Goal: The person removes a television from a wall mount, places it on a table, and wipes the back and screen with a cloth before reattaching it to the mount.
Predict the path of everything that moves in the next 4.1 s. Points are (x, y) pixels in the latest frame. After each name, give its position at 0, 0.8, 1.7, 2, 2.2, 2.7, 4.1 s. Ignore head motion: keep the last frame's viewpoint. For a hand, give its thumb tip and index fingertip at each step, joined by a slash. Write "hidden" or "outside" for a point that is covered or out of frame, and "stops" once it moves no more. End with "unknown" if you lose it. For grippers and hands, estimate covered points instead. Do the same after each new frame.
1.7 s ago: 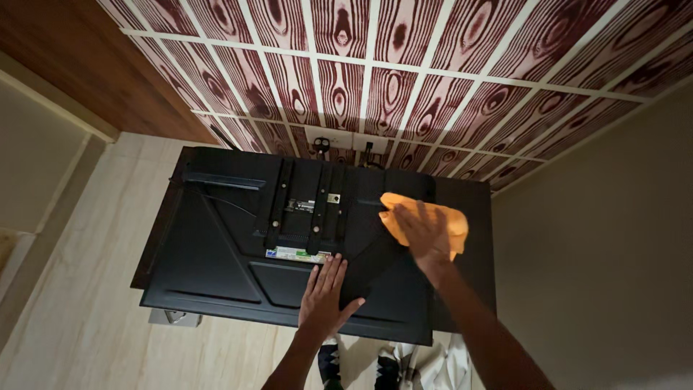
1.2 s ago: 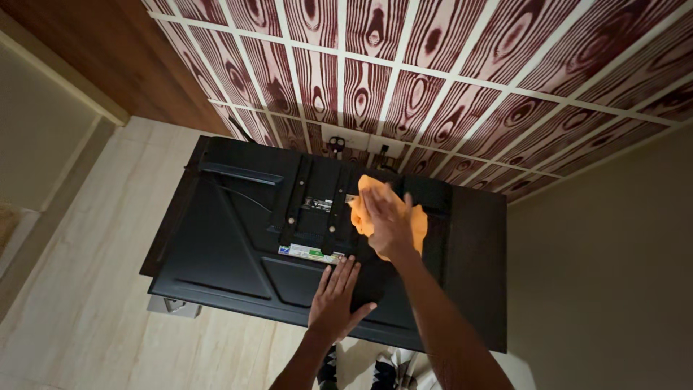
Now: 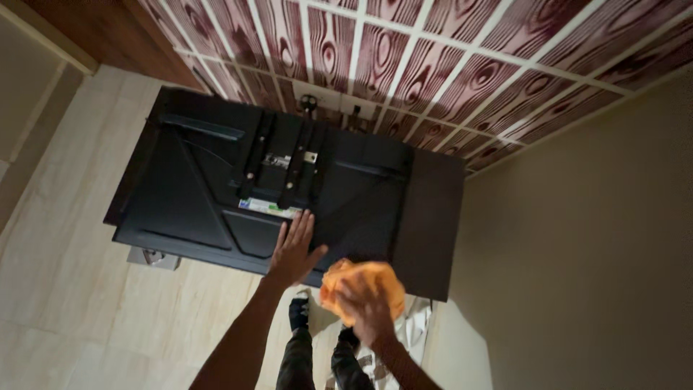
orange cloth: (363, 290) (389, 206) (327, 230) (328, 226) (346, 222) (351, 208) (248, 277)
left hand: (326, 251)/(310, 218) (327, 272)/(314, 241) (214, 251)/(218, 252) (199, 259)/(199, 255) (205, 262)/(195, 242) (237, 254)/(218, 223) (210, 257)/(202, 224)
right hand: (360, 301)/(341, 283) (361, 212)/(370, 188) (336, 238)/(331, 221) (333, 228)/(336, 210) (351, 218)/(360, 195) (331, 207)/(362, 188) (270, 288)/(258, 262)

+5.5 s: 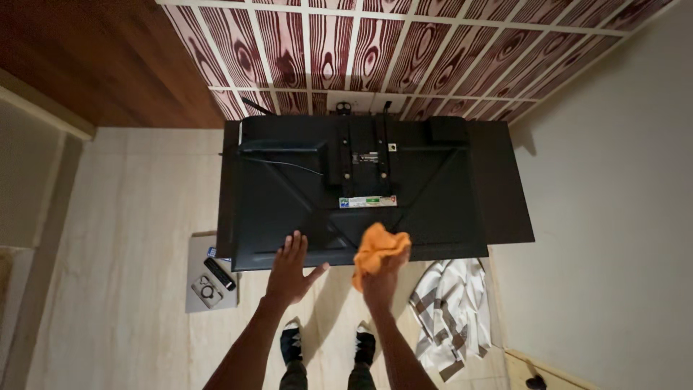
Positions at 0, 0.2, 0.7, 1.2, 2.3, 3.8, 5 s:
orange cloth: (379, 252) (337, 263) (455, 268) (409, 271) (235, 266) (286, 272) (372, 271)
left hand: (326, 267)/(301, 234) (320, 265)/(300, 237) (320, 266)/(301, 239) (322, 271)/(299, 242) (246, 284)/(242, 244) (292, 285)/(302, 254) (382, 294)/(397, 260)
right hand: (368, 269)/(400, 246) (344, 280)/(361, 249) (455, 279)/(471, 253) (399, 279)/(410, 252) (409, 222)/(432, 203) (409, 234)/(430, 206) (413, 239)/(434, 212)

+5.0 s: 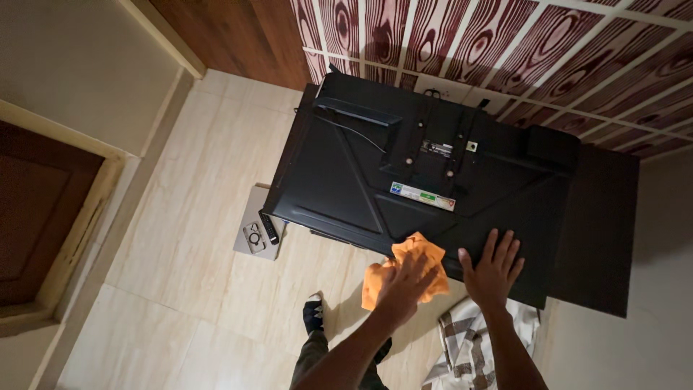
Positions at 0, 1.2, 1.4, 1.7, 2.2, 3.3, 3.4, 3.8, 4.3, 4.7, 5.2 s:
orange cloth: (406, 271) (293, 138) (371, 156) (391, 96) (365, 78) (436, 126) (426, 140) (409, 205) (469, 220) (571, 129) (580, 144)
left hand: (409, 297)/(436, 269) (301, 149)/(303, 125) (364, 149)/(366, 122) (363, 171)/(347, 143) (359, 245)/(345, 216) (320, 238)/(320, 213) (320, 235)/(322, 211) (346, 226)/(350, 190) (462, 228)/(465, 192) (479, 226)/(465, 177) (467, 216)/(459, 170)
right hand: (462, 252)/(497, 231) (471, 202)/(499, 191) (378, 175)/(407, 124) (397, 125)/(379, 86) (393, 84)/(370, 70) (432, 161)/(434, 128) (430, 189)/(431, 151) (425, 225)/(426, 198) (470, 221)/(477, 164) (549, 150)/(584, 108) (568, 163)/(577, 129)

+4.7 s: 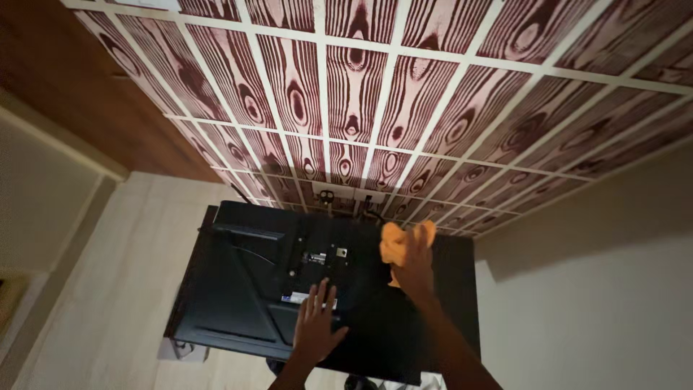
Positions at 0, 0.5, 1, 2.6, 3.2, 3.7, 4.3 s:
orange cloth: (404, 245) (431, 239) (410, 248) outside (323, 3) outside (503, 14)
left hand: (348, 330)/(335, 287) (344, 317)/(333, 278) (348, 320)/(333, 280) (313, 263)/(314, 238) (311, 263)/(315, 243) (306, 264)/(312, 249) (307, 265)/(313, 257)
right hand: (394, 259)/(408, 231) (425, 256)/(426, 229) (402, 266)/(395, 251) (340, 39)/outside (362, 59)/(338, 13) (379, 27)/outside (491, 70)/(513, 11)

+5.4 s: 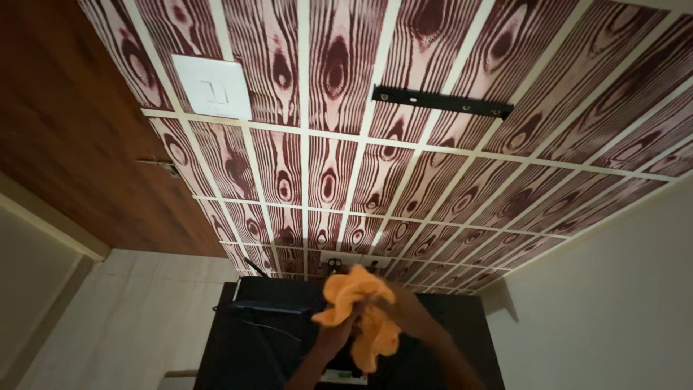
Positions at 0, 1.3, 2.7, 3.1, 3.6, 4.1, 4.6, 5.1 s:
black flat-screen television: (330, 341) (330, 341) (330, 341) (327, 360) (332, 361) (337, 370) (341, 350) (353, 306)
orange cloth: (358, 311) (478, 350) (483, 357) stops
left hand: (354, 308)/(355, 300) (332, 375)/(325, 363) outside outside/(306, 389) outside outside outside/(305, 374) (315, 331)/(315, 307)
right hand: (377, 297)/(373, 285) (451, 360)/(459, 338) outside outside outside outside outside/(389, 377) (402, 341)/(402, 319)

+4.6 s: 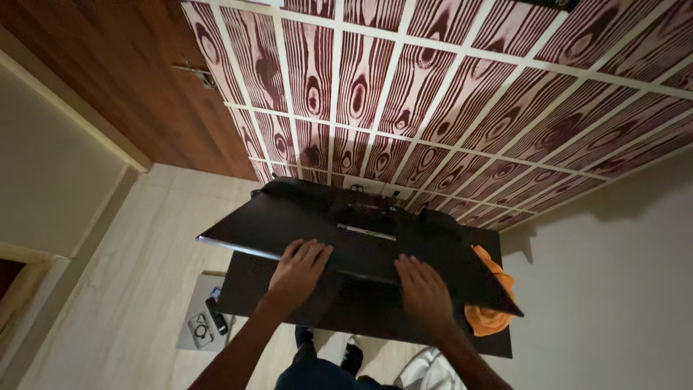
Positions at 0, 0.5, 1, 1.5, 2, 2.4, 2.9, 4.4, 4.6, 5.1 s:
black flat-screen television: (360, 238) (376, 202) (377, 198) (381, 192) (385, 188) (385, 185) (391, 184) (398, 179) (403, 180) (400, 189)
left hand: (318, 268)/(327, 246) (341, 207)/(342, 189) (349, 176)/(344, 161) (361, 155)/(356, 137) (369, 145)/(356, 130) (372, 139)/(359, 127) (370, 128)/(354, 132) (408, 133)/(369, 123) (414, 128)/(374, 115) (407, 143)/(369, 133)
right hand: (407, 287)/(400, 262) (417, 225)/(421, 206) (420, 189)/(435, 177) (426, 171)/(441, 161) (465, 169)/(487, 163) (442, 164)/(457, 151) (457, 143)/(467, 152) (443, 139)/(480, 136) (446, 137)/(488, 134) (442, 147)/(481, 145)

